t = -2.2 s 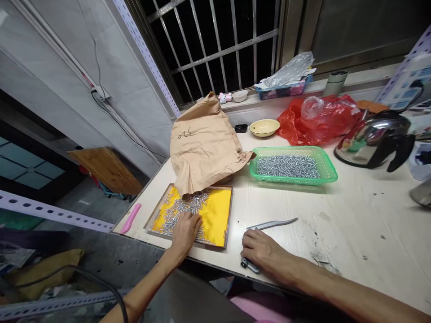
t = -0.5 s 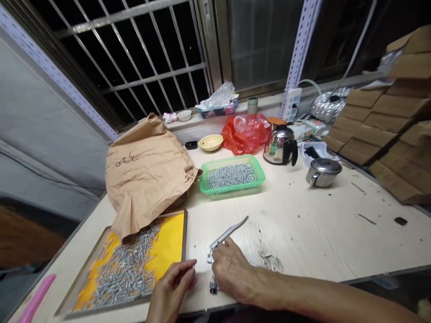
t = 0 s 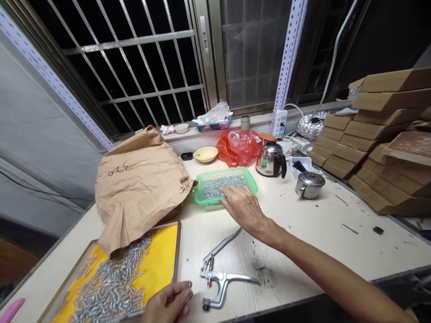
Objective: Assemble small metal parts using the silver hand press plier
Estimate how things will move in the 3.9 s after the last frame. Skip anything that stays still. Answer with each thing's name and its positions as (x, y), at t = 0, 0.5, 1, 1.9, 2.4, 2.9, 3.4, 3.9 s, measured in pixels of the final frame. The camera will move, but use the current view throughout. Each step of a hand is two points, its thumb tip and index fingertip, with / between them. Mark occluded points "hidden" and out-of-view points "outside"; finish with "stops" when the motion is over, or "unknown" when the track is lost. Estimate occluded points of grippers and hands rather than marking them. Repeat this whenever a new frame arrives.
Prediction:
silver hand press plier: (223, 272) (224, 270) (225, 269) (226, 270) (227, 266) (239, 261) (242, 261) (231, 261)
small metal pin: (190, 285) (208, 288) (212, 288) (213, 290) (212, 287) hidden hidden hidden
left hand: (195, 282)/(193, 287) (213, 283)/(205, 297) (218, 283)/(210, 296) (222, 287)/(211, 298) (215, 283)/(209, 296) (238, 274)/(240, 249) (248, 262)/(241, 264) (245, 280)/(248, 264)
right hand: (222, 200)/(220, 195) (252, 279)/(251, 282) (255, 278)/(254, 286) (248, 283)/(234, 239) (246, 273)/(244, 256) (251, 281)/(242, 250) (245, 264)/(251, 263) (249, 262)/(249, 252)

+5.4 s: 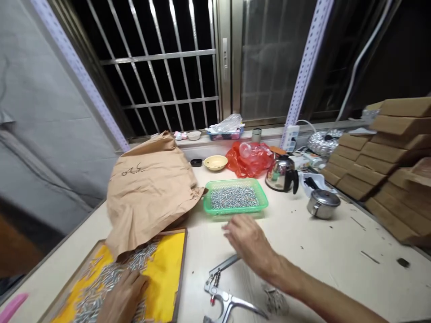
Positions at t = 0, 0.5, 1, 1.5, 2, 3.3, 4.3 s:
silver hand press plier: (228, 290) (232, 292) (233, 287) (235, 288) (234, 287) (239, 292) (252, 289)
small metal pin: hidden (213, 307) (218, 308) (220, 309) (219, 309) (220, 315) hidden
left hand: (148, 284)/(150, 290) (217, 301)/(212, 313) (225, 301)/(215, 316) (229, 305)/(216, 319) (228, 305)/(216, 321) (228, 312)/outside (255, 307)/(260, 280)
right hand: (231, 233)/(226, 233) (255, 307)/(258, 308) (255, 302)/(257, 303) (257, 308)/(247, 263) (256, 302)/(244, 262) (257, 307)/(251, 277) (264, 307)/(262, 288)

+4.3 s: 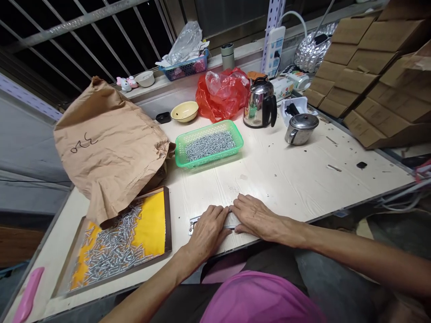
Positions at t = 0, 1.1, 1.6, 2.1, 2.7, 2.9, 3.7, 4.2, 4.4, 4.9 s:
silver hand press plier: (224, 220) (207, 234) (204, 235) (207, 233) (199, 242) (199, 242) (206, 230) (213, 224) stops
small metal pin: hidden hidden hidden hidden hidden hidden (188, 240) (200, 242) stops
left hand: (228, 229)/(232, 212) (236, 251)/(242, 239) (230, 255)/(240, 239) (236, 247)/(244, 240) (128, 242)/(130, 244) (131, 241)/(133, 243) (190, 239)/(189, 244) (203, 237)/(200, 245) (204, 238)/(200, 246) (205, 243)/(200, 250)
right hand: (235, 227)/(234, 216) (230, 204)/(233, 206) (193, 245)/(197, 251) (157, 246)/(158, 247) (198, 191)/(191, 185) (207, 217)/(203, 217) (226, 232)/(227, 237) (230, 225)/(232, 231) stops

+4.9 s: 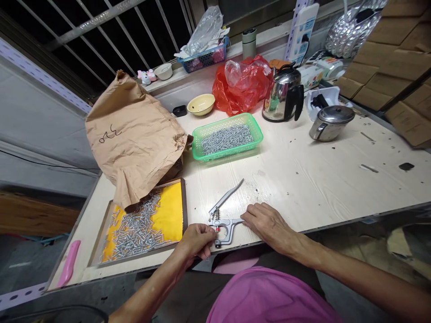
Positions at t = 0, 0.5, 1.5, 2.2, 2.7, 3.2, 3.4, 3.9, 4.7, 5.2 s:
silver hand press plier: (228, 218) (228, 220) (229, 220) (230, 220) (229, 219) (237, 216) (240, 215) (242, 214) (227, 224) (223, 223)
left hand: (221, 234)/(216, 239) (223, 236)/(216, 243) (228, 237)/(218, 245) (226, 236)/(217, 245) (222, 236)/(216, 246) (235, 226)/(238, 204) (241, 226)/(242, 203) (248, 216)/(245, 216) (259, 242)/(263, 229) (253, 246)/(263, 232)
right hand: (248, 220)/(248, 225) (252, 222)/(248, 226) (255, 224)/(246, 224) (245, 228)/(231, 194) (246, 225)/(243, 209) (255, 230)/(243, 203) (256, 227)/(249, 207) (249, 214)/(254, 214) (244, 196)/(245, 196) (213, 233)/(216, 239)

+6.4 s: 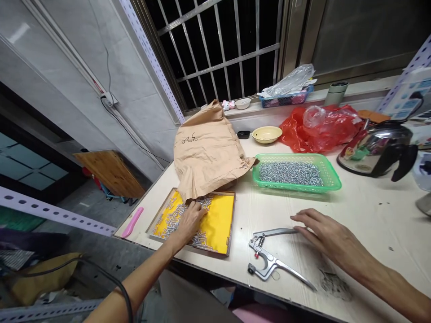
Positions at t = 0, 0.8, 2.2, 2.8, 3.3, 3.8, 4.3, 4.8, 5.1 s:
silver hand press plier: (272, 256) (278, 250) (282, 251) (284, 253) (284, 251) (291, 253) (301, 255) stops
small metal pin: hidden (260, 254) (268, 265) (269, 266) (270, 267) hidden hidden hidden hidden
left hand: (204, 214)/(207, 216) (262, 253)/(257, 257) (276, 270)/(260, 269) (281, 271)/(261, 274) (282, 272)/(260, 273) (285, 263)/(286, 251) (298, 267)/(302, 240) (306, 264)/(299, 258) (304, 262)/(296, 259)
right hand: (300, 227)/(292, 220) (306, 266)/(303, 272) (316, 273)/(308, 275) (306, 278)/(291, 226) (301, 270)/(290, 234) (303, 270)/(291, 236) (317, 280)/(309, 248) (309, 263)/(317, 265) (308, 263)/(315, 268)

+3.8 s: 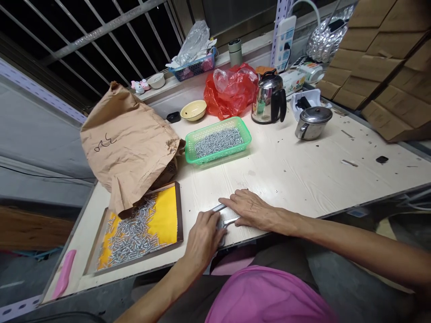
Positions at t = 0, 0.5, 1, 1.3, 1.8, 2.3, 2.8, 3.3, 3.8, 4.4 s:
silver hand press plier: (224, 217) (232, 214) (234, 214) (234, 215) (218, 223) (215, 224) (204, 230) (204, 238) (210, 230) (216, 225)
small metal pin: hidden hidden hidden hidden hidden hidden hidden hidden (180, 231) (205, 238)
left hand: (222, 228)/(223, 217) (234, 224)/(232, 202) (238, 219)/(234, 216) (237, 217)/(232, 218) (243, 236)/(248, 226) (241, 244)/(251, 234) (222, 268)/(228, 257) (146, 228)/(151, 231) (177, 230)/(179, 233) (207, 234)/(204, 243)
right hand: (237, 224)/(222, 203) (247, 225)/(238, 205) (240, 217)/(245, 215) (239, 217)/(245, 217) (240, 200)/(240, 201) (207, 230)/(209, 234) (188, 232)/(190, 236) (194, 164)/(189, 156) (235, 226)/(231, 226) (238, 230)/(236, 232)

